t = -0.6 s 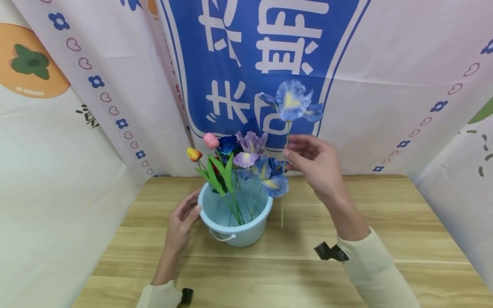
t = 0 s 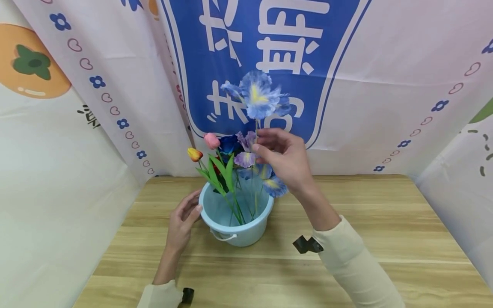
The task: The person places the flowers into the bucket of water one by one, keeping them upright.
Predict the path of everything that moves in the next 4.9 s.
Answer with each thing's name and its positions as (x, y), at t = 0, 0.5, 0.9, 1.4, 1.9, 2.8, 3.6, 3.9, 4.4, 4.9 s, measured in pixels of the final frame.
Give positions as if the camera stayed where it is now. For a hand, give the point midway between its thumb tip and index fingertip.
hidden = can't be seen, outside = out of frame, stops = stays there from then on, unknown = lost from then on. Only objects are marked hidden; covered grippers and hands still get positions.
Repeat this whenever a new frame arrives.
blue artificial iris with long stem: (257, 96) (227, 120) (209, 135) (203, 148) (203, 158) (195, 169) stops
right hand: (248, 142) (225, 158) (210, 169) (205, 180) (206, 186) (208, 190) (217, 190) (227, 192) (260, 194) (299, 196)

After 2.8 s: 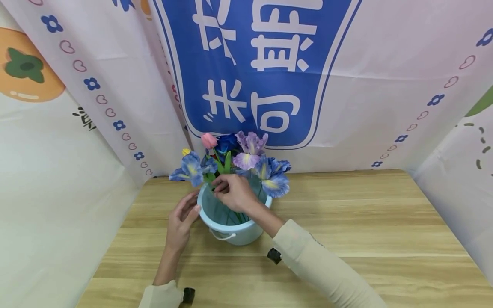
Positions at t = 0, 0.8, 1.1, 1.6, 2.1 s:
right hand: (206, 190) (214, 190) (224, 192) (257, 192) (296, 194)

